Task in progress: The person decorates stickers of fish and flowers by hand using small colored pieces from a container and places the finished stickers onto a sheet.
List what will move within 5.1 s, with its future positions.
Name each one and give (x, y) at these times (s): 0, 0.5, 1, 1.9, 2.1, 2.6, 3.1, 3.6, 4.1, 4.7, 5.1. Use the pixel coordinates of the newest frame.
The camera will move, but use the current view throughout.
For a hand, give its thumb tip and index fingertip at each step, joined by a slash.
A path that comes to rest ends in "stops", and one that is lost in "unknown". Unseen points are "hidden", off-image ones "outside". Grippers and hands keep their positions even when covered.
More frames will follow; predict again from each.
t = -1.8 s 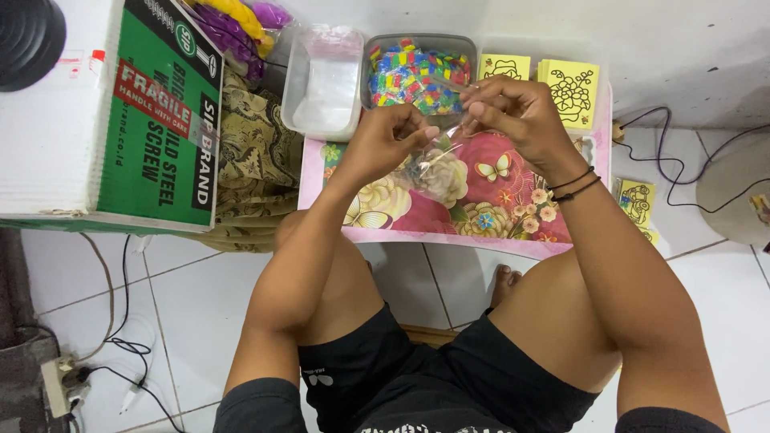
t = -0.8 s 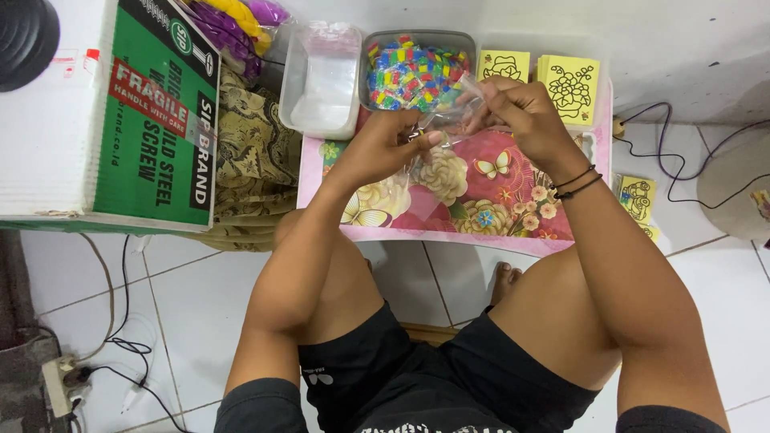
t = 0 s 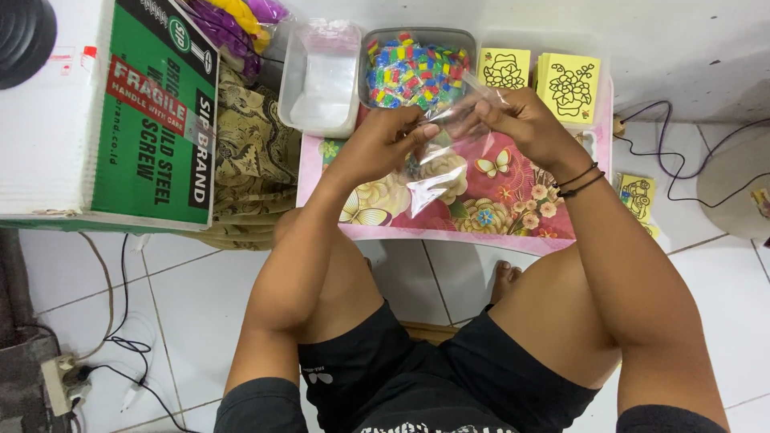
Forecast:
yellow flower sticker card: (569, 88) (569, 88) (570, 89) (567, 89) (565, 88) (508, 80) (520, 50) (515, 54) (531, 43) (538, 54) (528, 52)
left hand: (433, 128)/(425, 140) (425, 136)/(426, 128) (428, 137)/(421, 122) (422, 147)/(420, 128) (421, 145)/(420, 126) (413, 136)/(416, 124) (423, 132)/(418, 125) (426, 137)/(419, 123) (428, 137)/(421, 123) (424, 131)/(418, 125) (427, 135)/(414, 125)
right hand: (480, 104)/(460, 125) (490, 90)/(471, 116) (559, 97)/(567, 79) (563, 107)/(566, 87) (588, 90)/(599, 79) (541, 67)/(523, 63) (541, 77)/(568, 23) (547, 70)/(557, 48) (534, 87)/(591, 25) (523, 88)/(597, 10) (545, 62)/(568, 43)

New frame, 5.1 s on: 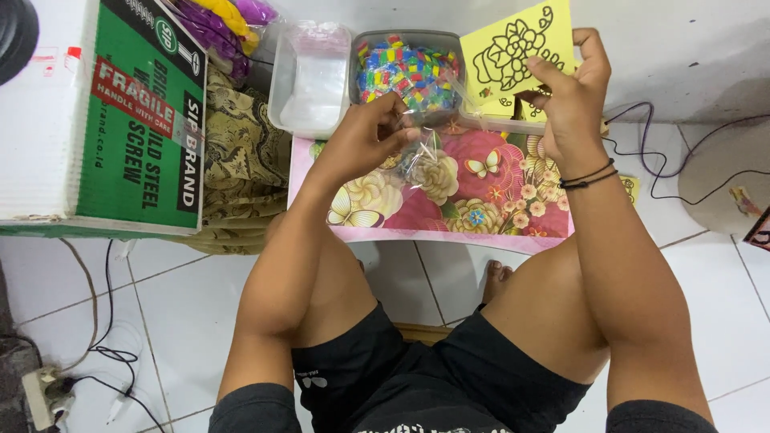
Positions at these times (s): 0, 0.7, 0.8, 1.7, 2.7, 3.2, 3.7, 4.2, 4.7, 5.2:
yellow flower sticker card: (517, 53) (497, 56) (492, 58) (486, 62) (465, 96) (463, 89) (459, 90) (449, 106) (441, 121) (436, 132)
left hand: (419, 137)/(405, 127) (412, 130)/(405, 128) (410, 129)/(407, 127) (416, 133)/(414, 134) (421, 138)/(419, 135) (422, 127)/(420, 128) (420, 121)/(419, 120) (421, 121)/(411, 126) stops
right hand: (534, 63)/(557, 44) (516, 70)/(527, 52) (512, 73)/(526, 55) (506, 76)/(522, 47) (484, 92)/(490, 48) (489, 91)/(498, 45) (490, 98)/(496, 49) (489, 97)/(483, 67) (489, 99)/(476, 86) (477, 106)/(469, 94)

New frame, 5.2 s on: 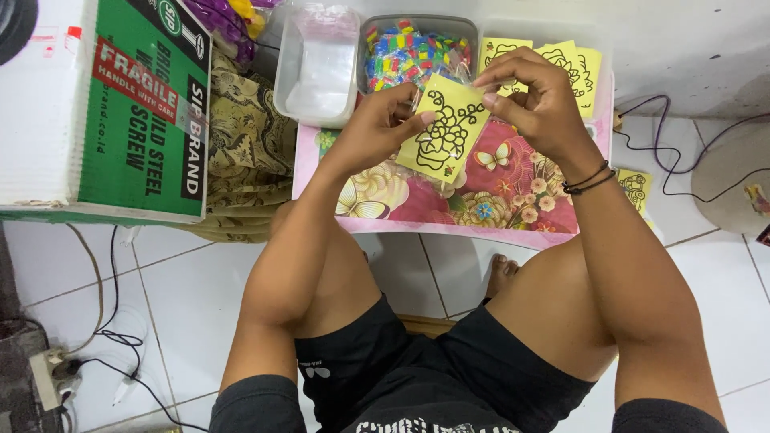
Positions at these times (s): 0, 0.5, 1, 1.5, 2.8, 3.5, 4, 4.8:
clear plastic sleeve: (445, 130) (448, 125) (447, 126) (447, 127) (483, 102) (490, 74) (485, 61) (482, 67)
yellow flower sticker card: (444, 127) (447, 125) (445, 128) (445, 129) (479, 110) (485, 83) (481, 67) (479, 75)
left hand: (431, 119)/(420, 119) (432, 119)/(418, 109) (432, 122)/(419, 111) (432, 123)/(420, 113) (432, 140)/(417, 144) (428, 117)/(426, 130) (427, 106)/(423, 120) (430, 112)/(432, 106)
right hand: (487, 102)/(479, 89) (494, 91)/(491, 74) (493, 75)/(496, 87) (488, 96)/(475, 92) (519, 82)/(513, 69) (533, 73)/outside (502, 93)/(592, 4) (502, 96)/(569, 1)

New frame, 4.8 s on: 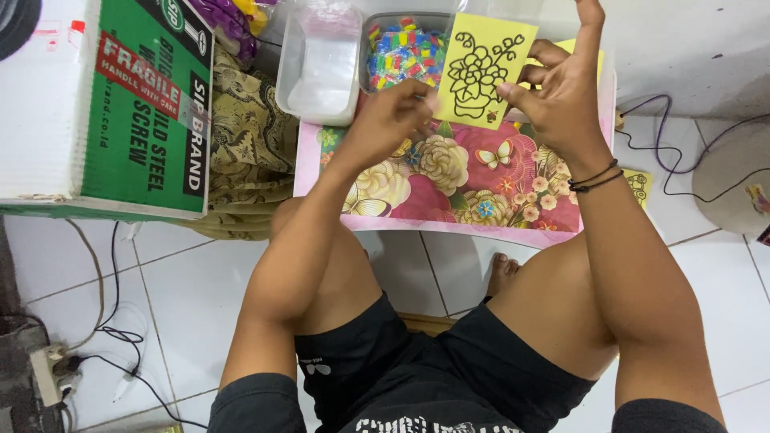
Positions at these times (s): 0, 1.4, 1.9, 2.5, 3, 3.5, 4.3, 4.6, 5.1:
clear plastic sleeve: (486, 63) (475, 92) (466, 110) (465, 114) (466, 115) (461, 113) (424, 52) (406, 48) (406, 50)
yellow flower sticker card: (484, 71) (469, 102) (459, 117) (456, 122) (457, 123) (452, 120) (416, 60) (401, 52) (402, 54)
left hand: (433, 108)/(435, 102) (420, 124)/(423, 112) (406, 130)/(414, 119) (405, 132)/(418, 119) (408, 135)/(424, 120) (421, 141)/(438, 105) (389, 78)/(391, 56) (384, 70)/(379, 52) (387, 70)/(383, 52)
right hand: (506, 92)/outside (530, 69)/(541, 27) (521, 80)/(544, 15) (506, 103)/(525, 15) (501, 104)/(514, 20) (489, 103)/(500, 36) (498, 90)/(519, 15) (496, 85)/(525, 7) (448, 153)/(431, 119)

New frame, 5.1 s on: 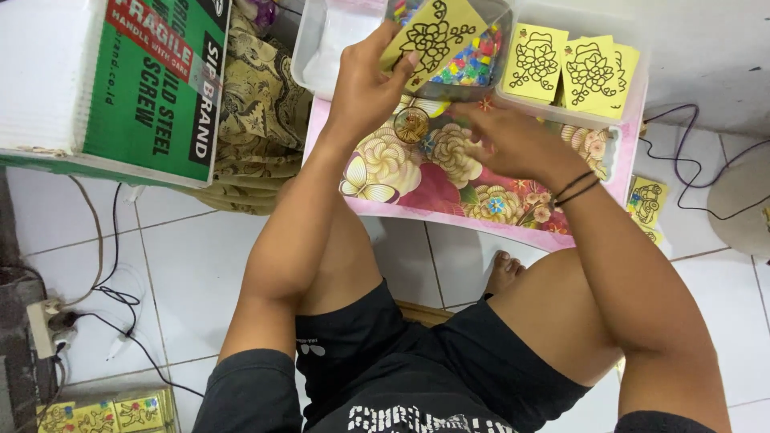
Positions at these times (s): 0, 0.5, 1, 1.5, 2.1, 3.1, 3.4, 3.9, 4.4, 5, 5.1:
clear plastic sleeve: (437, 36) (451, 49) (453, 56) (455, 60) (454, 61) (457, 64) stops
yellow flower sticker card: (433, 40) (447, 54) (447, 60) (449, 65) (448, 66) (451, 68) stops
left hand: (416, 56)/(413, 37) (426, 70)/(424, 51) (426, 75)/(425, 56) (427, 78)/(425, 57) (427, 80)/(426, 60) (427, 83)/(426, 68) stops
right hand: (469, 148)/(454, 111) (442, 162)/(419, 138) (443, 159)/(420, 127) (454, 162)/(416, 128) (449, 160)/(418, 141) (442, 166)/(420, 139) (445, 162)/(421, 143) (452, 150)/(433, 137) (446, 148)/(438, 136) (456, 133)/(451, 132) (465, 125)/(452, 123)

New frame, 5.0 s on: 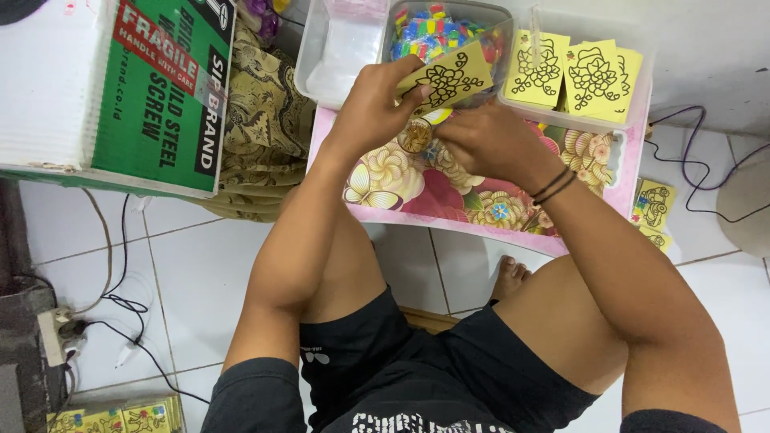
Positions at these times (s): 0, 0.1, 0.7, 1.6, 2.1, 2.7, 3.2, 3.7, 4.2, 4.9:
clear plastic sleeve: (451, 75) (450, 75) (453, 87) (458, 134) (457, 127) (460, 123) (459, 119) (464, 109) (398, 42) (426, 48)
yellow flower sticker card: (444, 79) (443, 80) (447, 91) (451, 137) (449, 130) (452, 125) (452, 121) (459, 111) (398, 44) (424, 53)
wooden toothpick: hidden hidden (572, 79) (511, 116) (505, 122) hidden hidden hidden hidden hidden
left hand: (424, 92)/(422, 79) (422, 92)/(421, 79) (433, 104)/(425, 90) (430, 143)/(434, 126) (430, 132)/(433, 123) (435, 127)/(440, 116) (434, 124)/(440, 112) (436, 125)/(443, 104) (394, 62)/(387, 27) (408, 78)/(406, 49)
right hand: (454, 138)/(449, 137) (462, 129)/(450, 128) (592, 47)/(588, 45) (531, 111)/(534, 95) (521, 127)/(519, 109) (514, 136)/(513, 119) (532, 107)/(513, 115) (571, 78)/(511, 86) (510, 97)/(493, 77) (465, 104)/(451, 70)

